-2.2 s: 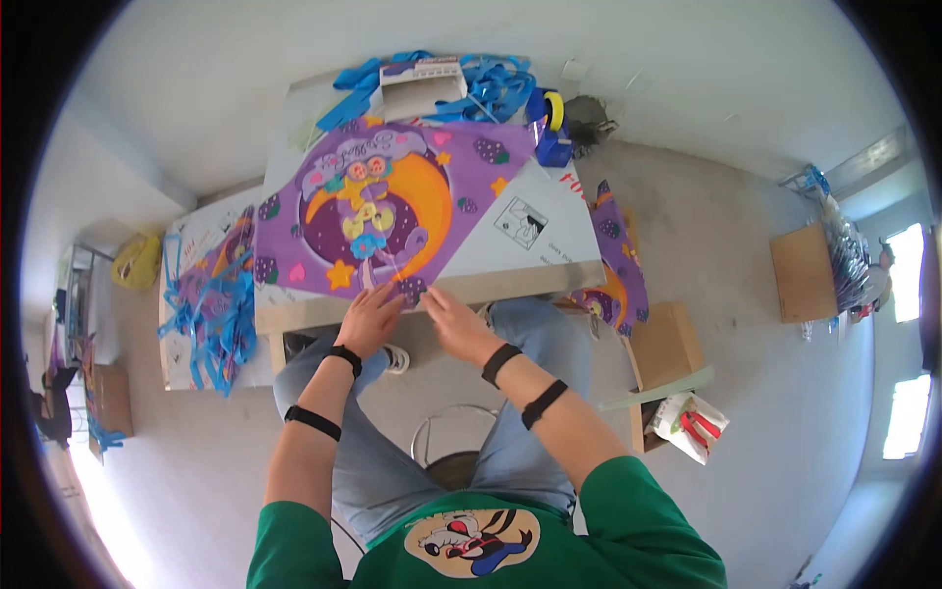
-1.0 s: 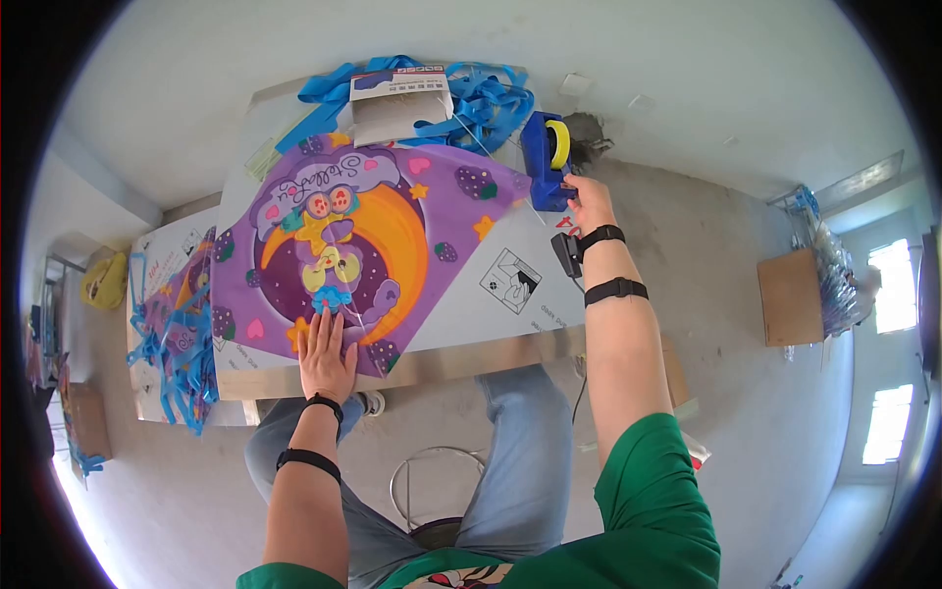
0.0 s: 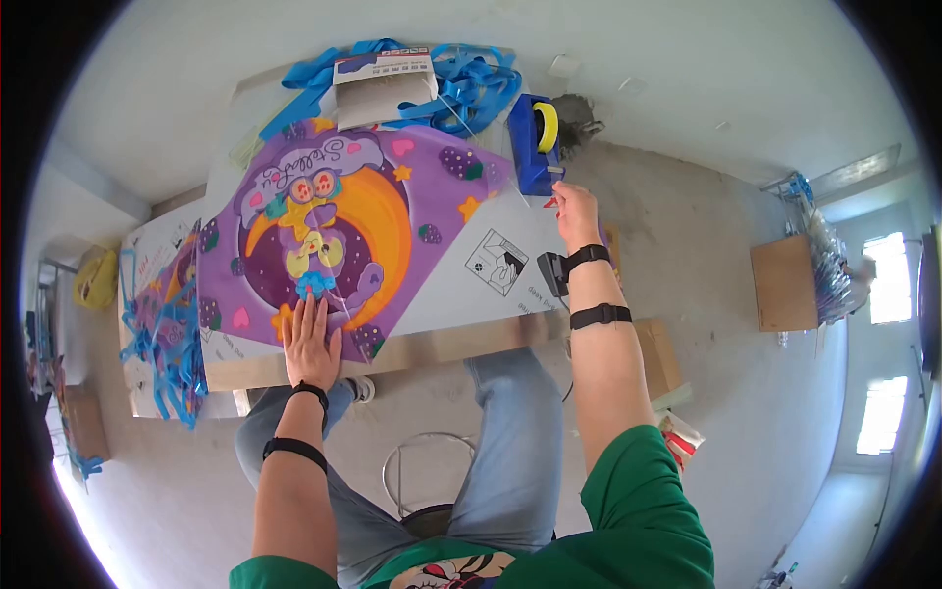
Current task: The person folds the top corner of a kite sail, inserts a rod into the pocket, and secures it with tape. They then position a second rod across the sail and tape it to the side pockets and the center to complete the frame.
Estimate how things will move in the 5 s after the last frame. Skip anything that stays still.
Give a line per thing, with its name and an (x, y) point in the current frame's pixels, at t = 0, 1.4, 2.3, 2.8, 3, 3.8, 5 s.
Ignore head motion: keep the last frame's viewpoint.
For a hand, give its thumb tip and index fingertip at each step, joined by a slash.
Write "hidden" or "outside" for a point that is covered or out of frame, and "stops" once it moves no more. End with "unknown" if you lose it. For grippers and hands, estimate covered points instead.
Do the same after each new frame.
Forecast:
strip of clear tape: (556, 180) (367, 359) (369, 363) (368, 364) (369, 363) (374, 366) (372, 379)
right hand: (556, 183)/(558, 185) (375, 365)/(370, 356) (375, 370)/(385, 353) (374, 371)/(386, 354) (374, 371)/(387, 354) (374, 373)/(391, 355) (372, 387)/(367, 390)

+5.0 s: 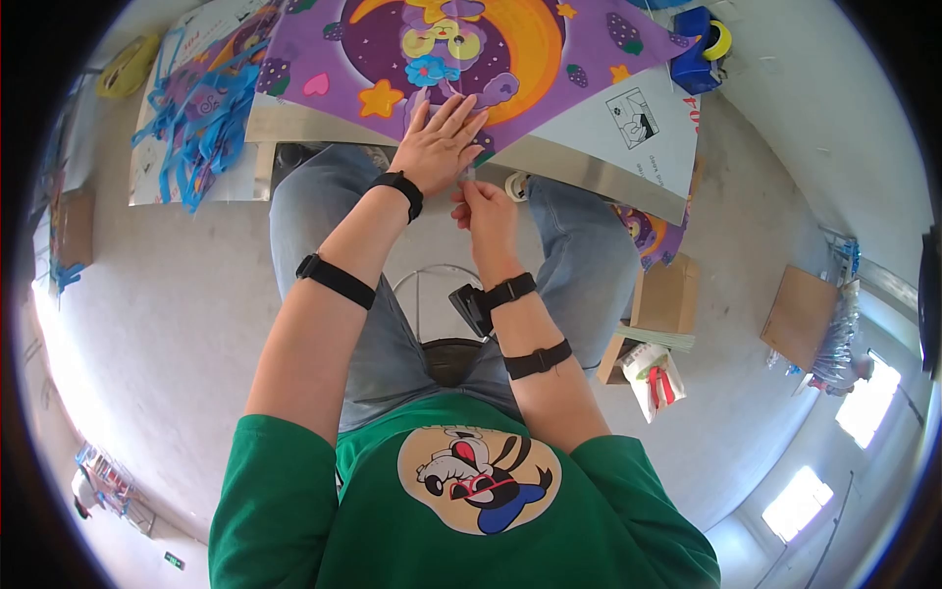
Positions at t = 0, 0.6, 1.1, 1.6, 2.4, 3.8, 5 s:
purple cartoon kite sail: (452, 34) (452, 34) (452, 34) (449, 23) (430, 134) (489, 73) (454, 97)
right hand: (467, 184)/(457, 186) (467, 177)/(457, 179) (471, 163)/(463, 168) (472, 160)/(463, 167) (569, 232)/(570, 225) (617, 71)/(626, 60) (621, 72)/(620, 65)

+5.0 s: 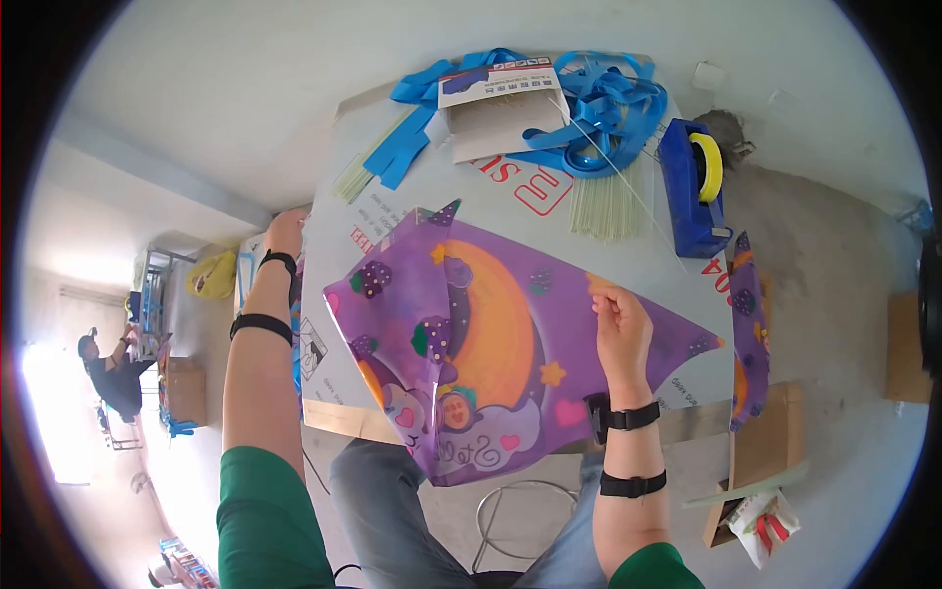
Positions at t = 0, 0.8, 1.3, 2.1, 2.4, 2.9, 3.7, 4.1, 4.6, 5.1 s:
thin white rod: (606, 159) (606, 159) (606, 159) (618, 177) (674, 223) (698, 186) (663, 220) (650, 222) stops
left hand: (298, 224)/(302, 217) (312, 203)/(317, 199) (375, 153)/(373, 142) (634, 231)/(637, 230) (679, 236)/(680, 231) (651, 216)/(634, 208) (631, 311)/(621, 319) (563, 233)/(561, 229) (512, 173)/(521, 162) (483, 165)/(485, 163)
right hand: (604, 302)/(599, 294) (606, 301)/(600, 292) (614, 297)/(611, 287) (691, 292)/(700, 279) (674, 299)/(674, 301) (687, 293)/(688, 292) (644, 294)/(635, 304) (630, 295)/(623, 307) (627, 292)/(621, 299) (625, 292)/(620, 299)

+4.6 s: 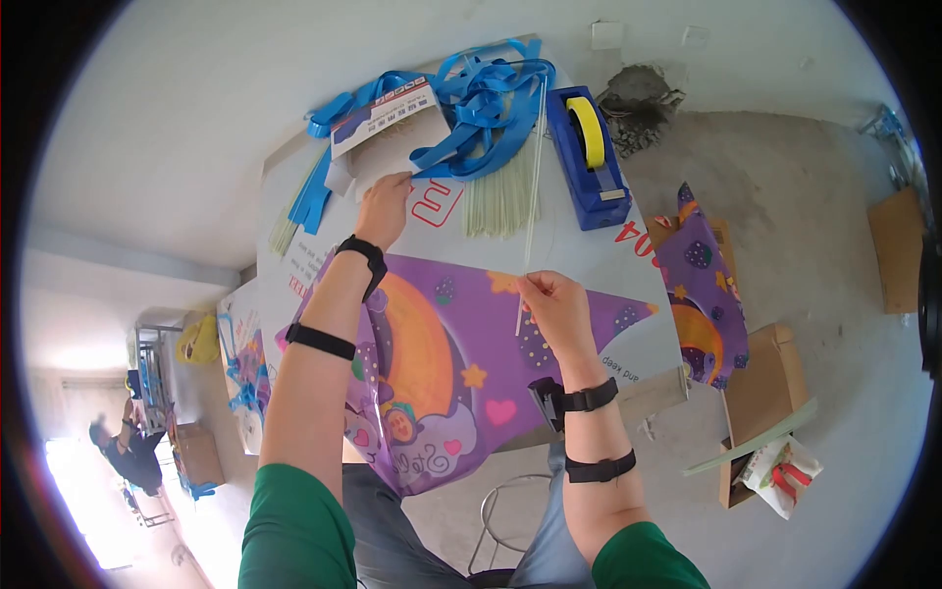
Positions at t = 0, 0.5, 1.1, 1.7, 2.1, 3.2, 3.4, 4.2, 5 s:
thin white rod: (533, 203) (532, 204) (524, 205) (521, 206) (518, 208) (515, 209) (514, 209) hidden (514, 206)
left hand: (403, 194)/(410, 181) (376, 195)/(380, 192) (371, 166)/(376, 156) (378, 161)/(382, 154) (383, 158)/(383, 151) (383, 151)/(380, 139) (383, 155)/(381, 141) (378, 165)/(375, 149) (363, 179)/(367, 175)

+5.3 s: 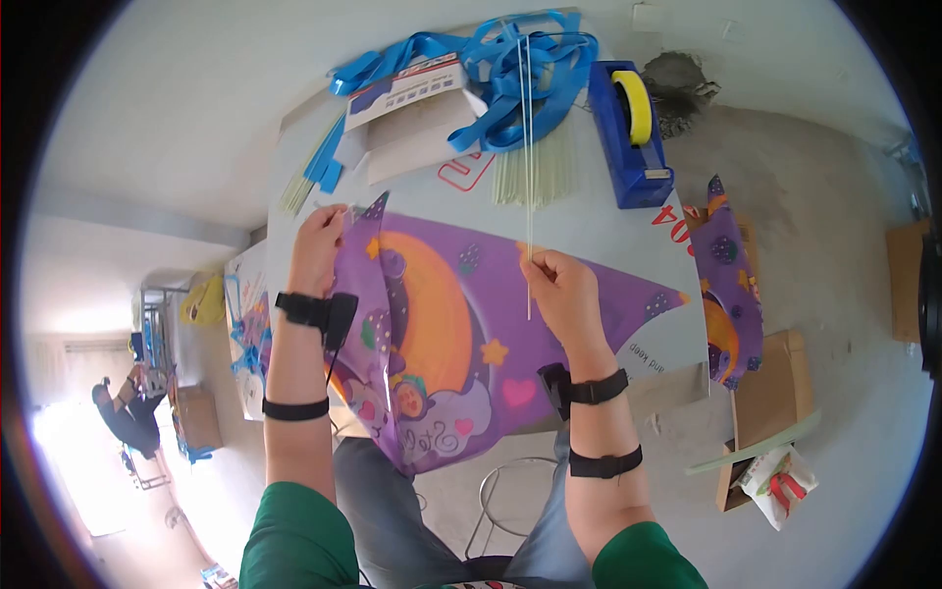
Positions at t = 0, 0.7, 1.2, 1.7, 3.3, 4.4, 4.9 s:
thin white rod: (530, 177) (426, 273) (548, 245) (535, 242) hidden (545, 241) (536, 263)
thin white rod: (527, 177) (414, 274) (421, 281) stops
small white plastic connector: (349, 211) (422, 314) (428, 302) (425, 302) (431, 307) (434, 308) (423, 303)
left hand: (341, 214)/(348, 211) (405, 316)/(409, 316) (403, 305)/(409, 304) (399, 304)/(408, 301) (406, 305)/(415, 303) (411, 305)/(421, 304) (396, 302)/(410, 296)
right hand: (528, 268)/(532, 274) (453, 330)/(462, 334) (454, 278)/(454, 279) (442, 280)/(443, 281) unknown

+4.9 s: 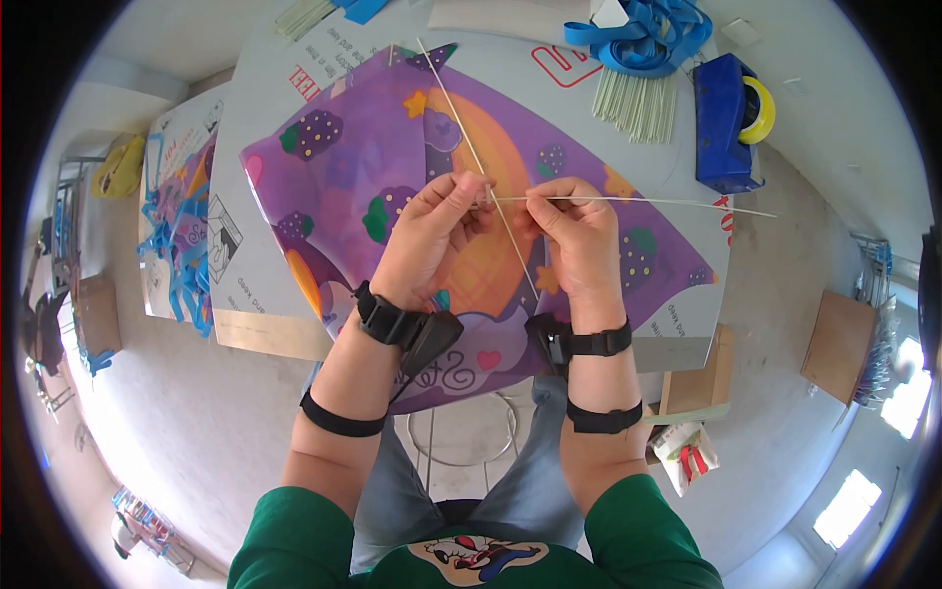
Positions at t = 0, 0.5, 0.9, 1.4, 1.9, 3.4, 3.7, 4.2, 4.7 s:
thin white rod: (633, 200) (606, 204) (556, 178) (574, 163) (584, 106) stops
thin white rod: (480, 166) (480, 166) (480, 166) (480, 166) (480, 166) (568, 184) (610, 137) (648, 196) (646, 195)
small white plastic connector: (489, 197) (502, 197) (580, 180) (588, 168) (626, 147) stops
left hand: (472, 187)/(489, 185) (488, 200)/(492, 186) (425, 160)/(433, 160) (483, 189)/(499, 181) (468, 184)/(484, 169) stops
right hand: (533, 198)/(531, 196) (536, 194)/(536, 197) (602, 184)/(595, 181) (625, 176)/(607, 176) (604, 181)/(604, 183) (572, 188)/(569, 159) (585, 185)/(583, 163) (586, 176)/(589, 176) (582, 175)/(584, 175)

